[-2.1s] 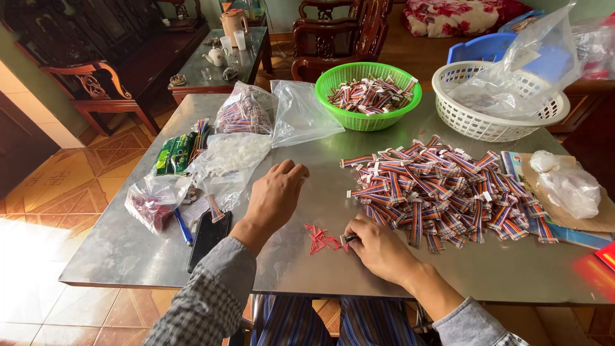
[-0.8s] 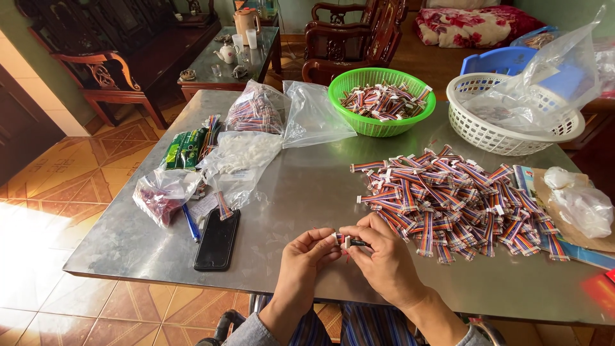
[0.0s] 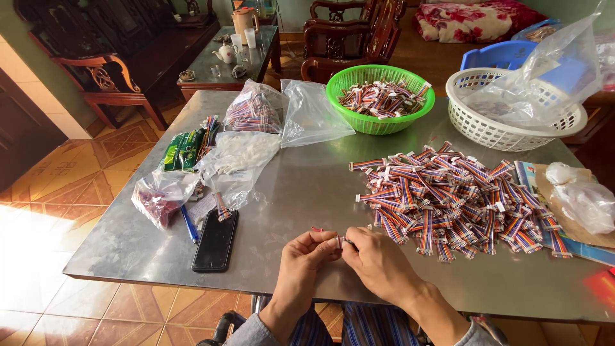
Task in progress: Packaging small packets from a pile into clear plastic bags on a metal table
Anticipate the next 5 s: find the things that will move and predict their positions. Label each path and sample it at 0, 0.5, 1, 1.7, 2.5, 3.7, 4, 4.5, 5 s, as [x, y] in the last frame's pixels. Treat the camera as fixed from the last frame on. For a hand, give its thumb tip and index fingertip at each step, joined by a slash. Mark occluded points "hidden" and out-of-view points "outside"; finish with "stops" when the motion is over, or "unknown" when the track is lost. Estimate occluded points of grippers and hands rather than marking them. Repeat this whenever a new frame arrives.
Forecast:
striped ribbon cable: [221, 207] [221, 207] [221, 207] [220, 203] [281, 226] [281, 226] [281, 226] [285, 227] [302, 204]
small black tool: hidden hidden hidden [429, 173] [433, 261] [438, 312] [423, 296] [356, 255] [373, 238]
plastic bag of white connectors: [238, 157] [238, 157] [238, 157] [238, 157] [245, 145] [240, 147] stops
left hand: [335, 241]/[337, 239] [337, 243]/[337, 241] [338, 247]/[337, 245] [250, 233]/[232, 211] [211, 142]/[217, 142] [299, 156]/[301, 128] [265, 205]/[286, 198] [273, 233]/[274, 227] [295, 221]/[294, 219]
right hand: [347, 243]/[360, 254] [343, 245]/[352, 253] [345, 249]/[352, 257] [414, 188]/[423, 162] [418, 267]/[415, 256] [426, 320]/[424, 314] [409, 303]/[408, 300] [354, 261]/[350, 258] [370, 242]/[356, 238]

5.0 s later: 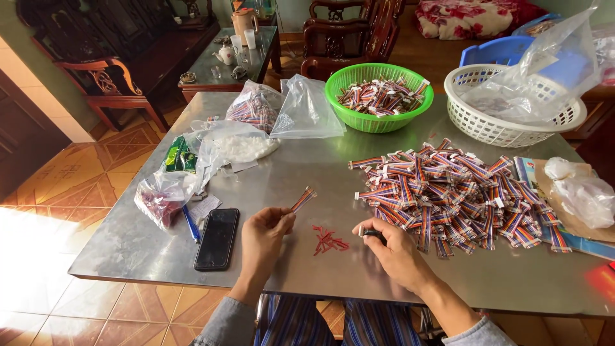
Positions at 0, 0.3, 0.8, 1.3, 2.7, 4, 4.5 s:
striped ribbon cable: [301, 201] [301, 202] [345, 233] [344, 242] [360, 241] hidden hidden
small black tool: [371, 234] [379, 231] [371, 244] [359, 253] hidden hidden hidden
small heap of red wire scraps: [329, 241] [329, 241] [329, 241] [329, 241] [329, 241] hidden [236, 202]
left hand: [294, 218]/[292, 216] [286, 208]/[288, 205] [330, 235]/[332, 226] [339, 241]/[343, 235] [347, 249]/[347, 245] [281, 217]/[253, 181] [293, 240]/[276, 207]
right hand: [368, 237]/[354, 233] [372, 236]/[360, 235] [367, 245]/[352, 226] [350, 252]/[339, 232] [355, 251]/[362, 260] [300, 227]/[291, 206] [401, 174]/[438, 167]

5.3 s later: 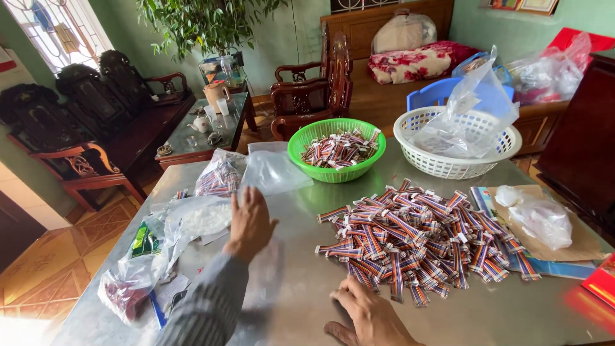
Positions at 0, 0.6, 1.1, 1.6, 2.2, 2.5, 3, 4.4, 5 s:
clear zip bag: [271, 173] [310, 276] [297, 283] [305, 243] [255, 252] [244, 266] stops
bunch of striped ribbon cables: hidden hidden hidden hidden hidden hidden [359, 224] [333, 224] [325, 229]
left hand: [280, 226]/[261, 194] [269, 262]/[258, 244] [177, 249]/[219, 240] [225, 266]/[230, 253] [311, 304]/[286, 260] [356, 284]/[329, 257] [360, 241]/[348, 243] [356, 219]/[348, 216] [346, 235]/[327, 233]
right hand: [326, 326]/[333, 298] [348, 283]/[340, 284] [365, 292]/[352, 296] [366, 253]/[353, 258] [313, 236]/[330, 256] [352, 238]/[393, 198] [378, 219]/[387, 211] [342, 243]/[342, 234] [327, 218]/[332, 191]

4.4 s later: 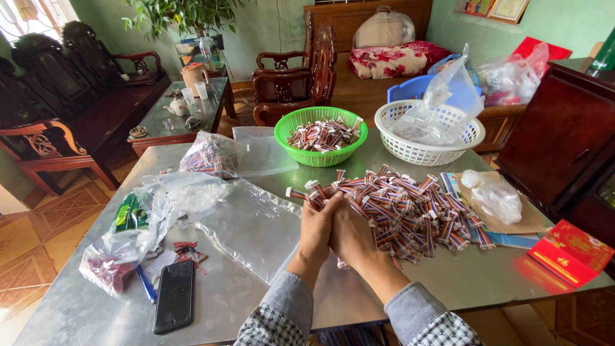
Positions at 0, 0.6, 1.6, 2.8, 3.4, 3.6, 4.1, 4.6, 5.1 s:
bunch of striped ribbon cables: [320, 200] [311, 205] [304, 217] [322, 198] [310, 205] [299, 208] [325, 218] [317, 214] [322, 204]
left hand: [342, 194]/[333, 193] [331, 210]/[313, 210] [312, 205]/[312, 215] [339, 195]/[332, 204] [323, 186]/[327, 198] [298, 193]/[309, 203] [342, 224]/[325, 224] [333, 224]/[327, 231] [345, 202]/[342, 214]
right hand: [327, 218]/[327, 210] [319, 188]/[322, 166] [323, 223]/[319, 225] [364, 180]/[363, 171] [325, 219]/[322, 185] [324, 218]/[311, 185] [352, 220]/[367, 191] [369, 200]/[374, 193] [363, 191]/[367, 193]

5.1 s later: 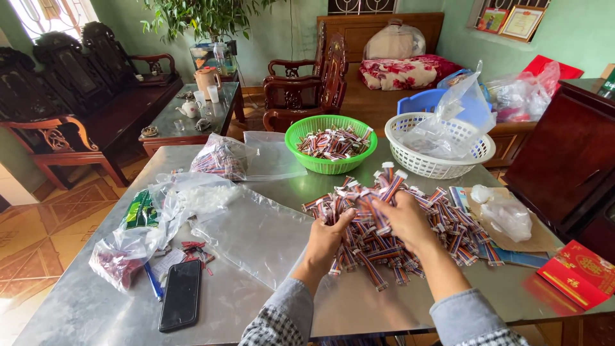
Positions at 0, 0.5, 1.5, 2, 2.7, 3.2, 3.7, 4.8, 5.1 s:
bunch of striped ribbon cables: [332, 211] [327, 213] [308, 228] [311, 228] [322, 230] [303, 239] [320, 238] [329, 236] [332, 244]
left hand: [355, 211]/[350, 223] [346, 210]/[343, 218] [328, 218]/[324, 224] [329, 221]/[328, 228] [337, 214]/[335, 217] [319, 229]/[315, 231] [335, 231]/[332, 233] [348, 231]/[344, 226] [350, 237]/[348, 231]
right hand: [374, 201]/[377, 204] [350, 241]/[342, 225] [369, 219]/[373, 218] [351, 223]/[358, 206] [340, 233]/[335, 224] [365, 267]/[385, 227] [374, 240]/[383, 222] [352, 242]/[341, 243] [354, 245]/[348, 249]

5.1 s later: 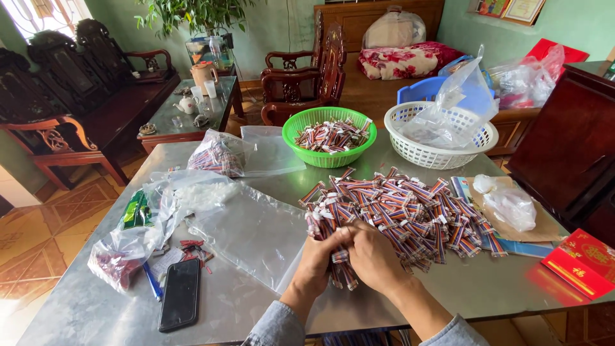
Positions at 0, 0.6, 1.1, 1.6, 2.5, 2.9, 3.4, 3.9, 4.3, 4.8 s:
clear zip bag: [250, 235] [250, 235] [250, 235] [250, 235] [250, 235] [250, 235] [253, 229] [256, 230] [267, 222] [272, 238]
bunch of striped ribbon cables: [332, 240] [329, 245] [326, 236] [324, 247] [326, 227] [346, 245] [369, 254] [331, 250] [321, 264] [306, 250]
left hand: [349, 233]/[347, 227] [348, 239]/[348, 230] [345, 233]/[334, 232] [337, 238]/[326, 229] [340, 240]/[332, 220] [360, 274]/[329, 203] [302, 269]/[283, 251] [283, 246]/[275, 257] [292, 251]/[290, 252] [299, 289]/[311, 262]
right hand: [354, 241]/[348, 244] [348, 239]/[342, 235] [346, 252]/[337, 248] [318, 249]/[312, 204] [317, 258]/[317, 215] [326, 234]/[323, 216] [356, 232]/[351, 229] [315, 257]/[305, 238] [307, 274]/[308, 262] [293, 237]/[293, 244]

